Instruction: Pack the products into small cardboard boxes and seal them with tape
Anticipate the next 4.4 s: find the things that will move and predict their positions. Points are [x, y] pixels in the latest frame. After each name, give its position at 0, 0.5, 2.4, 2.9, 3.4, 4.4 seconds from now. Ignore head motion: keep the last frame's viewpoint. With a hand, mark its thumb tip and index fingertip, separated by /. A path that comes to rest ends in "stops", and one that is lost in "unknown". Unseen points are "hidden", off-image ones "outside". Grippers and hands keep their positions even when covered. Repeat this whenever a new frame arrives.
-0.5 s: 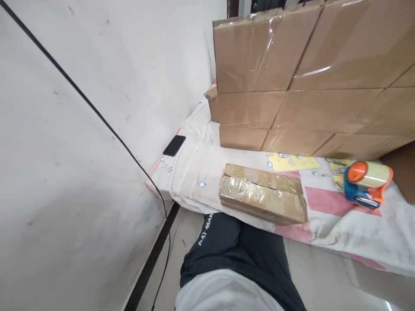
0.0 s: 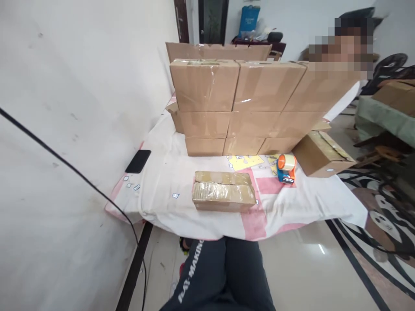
orange and blue tape dispenser: [286, 168] [286, 168] [286, 167] [280, 166] [280, 172] [294, 185]

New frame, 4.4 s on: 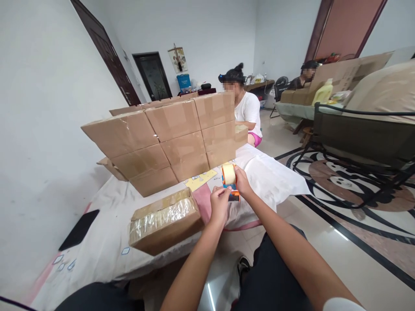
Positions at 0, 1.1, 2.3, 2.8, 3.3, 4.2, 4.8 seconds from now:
orange and blue tape dispenser: [230, 181] [230, 182] [231, 182] [231, 184] [232, 184] [231, 189] [230, 190]
left hand: [229, 185]/[231, 190] [232, 203]/[235, 209] [230, 204]/[229, 214] [230, 207]/[228, 219] [231, 210]/[228, 222] [229, 211]/[225, 223] [230, 213]/[226, 222]
right hand: [233, 166]/[231, 173] [230, 169]/[230, 169] [233, 168]/[232, 167] [236, 168]/[232, 168] [236, 169]/[233, 168] [243, 166]/[229, 171] [241, 166]/[228, 173]

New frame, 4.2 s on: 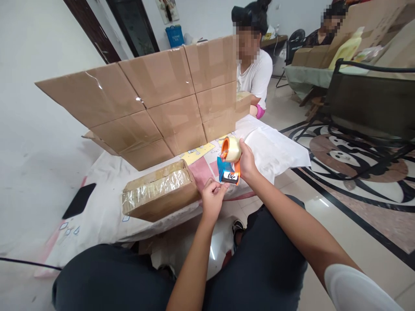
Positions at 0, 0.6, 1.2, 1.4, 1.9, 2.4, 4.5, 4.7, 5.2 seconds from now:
orange and blue tape dispenser: [229, 160] [228, 161] [228, 162] [228, 162] [228, 163] [228, 164] [232, 151] stops
left hand: [227, 183]/[222, 195] [228, 185]/[223, 194] [230, 186]/[222, 193] [229, 186]/[222, 192] [227, 187]/[221, 193] [222, 184]/[224, 192] [189, 188]/[196, 197] [184, 187]/[192, 199] [193, 180]/[197, 195]
right hand: [244, 133]/[228, 141] [242, 134]/[226, 143] [239, 135]/[228, 145] [240, 135]/[228, 145] [239, 137]/[227, 146] [239, 137]/[226, 145] [230, 150]/[235, 149] [213, 173]/[208, 171] [202, 185]/[199, 184]

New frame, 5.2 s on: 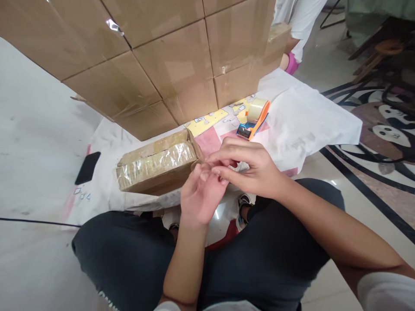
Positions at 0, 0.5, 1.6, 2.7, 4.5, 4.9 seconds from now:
strip of clear tape: [207, 165] [214, 175] [218, 183] [119, 171] hidden hidden
left hand: [199, 160]/[205, 179] [208, 170]/[211, 186] [210, 182]/[219, 189] [56, 191]/[45, 182] [145, 180]/[143, 169] [152, 176]/[150, 165]
right hand: [214, 170]/[208, 168] [226, 176]/[214, 167] [232, 177]/[223, 181] [179, 156]/[185, 156] [236, 99]/[240, 96] [231, 100]/[234, 96]

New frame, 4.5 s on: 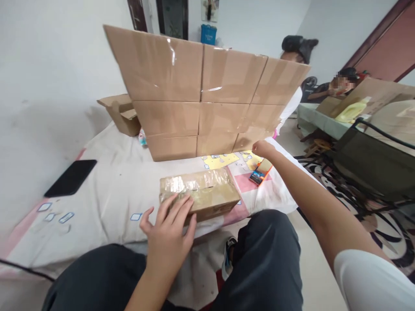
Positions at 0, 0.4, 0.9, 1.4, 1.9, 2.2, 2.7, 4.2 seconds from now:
taped cardboard box: [198, 194] [198, 192] [198, 193] [195, 192] [193, 194] [189, 196] [186, 195] [183, 195]
small white label sticker: hidden hidden hidden [240, 157] [235, 195] [232, 207] [229, 215] [216, 221]
left hand: [191, 212]/[195, 201] [194, 207]/[196, 196] [195, 208]/[197, 197] [187, 207]/[193, 197] [181, 202]/[183, 198] [175, 199]/[178, 197] [172, 196]/[177, 197] [217, 226]/[202, 214]
right hand: [251, 152]/[253, 151] [243, 149]/[244, 147] [246, 156]/[248, 154] [242, 160]/[238, 161] [241, 200]/[239, 190] [238, 209]/[237, 201] [233, 218]/[235, 213] [222, 218]/[227, 212]

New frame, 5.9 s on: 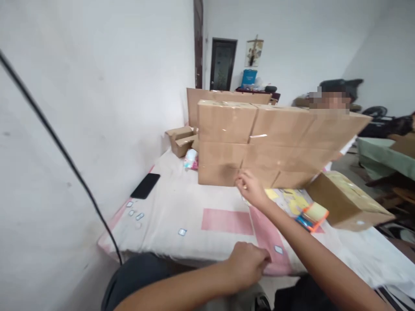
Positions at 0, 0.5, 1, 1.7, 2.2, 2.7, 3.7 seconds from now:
open small cardboard box: [182, 140] [177, 137] [167, 150] [237, 210] [236, 210] [235, 218] [241, 222]
pink and white wipes pack: [191, 160] [191, 160] [191, 160] [191, 160] [182, 157] [197, 176] [237, 226]
right hand: [238, 182]/[234, 181] [171, 145]/[174, 137] [175, 148]/[170, 145] [265, 208]/[265, 210] [264, 209]/[266, 210] [264, 215]/[267, 218] [273, 217]/[272, 218]

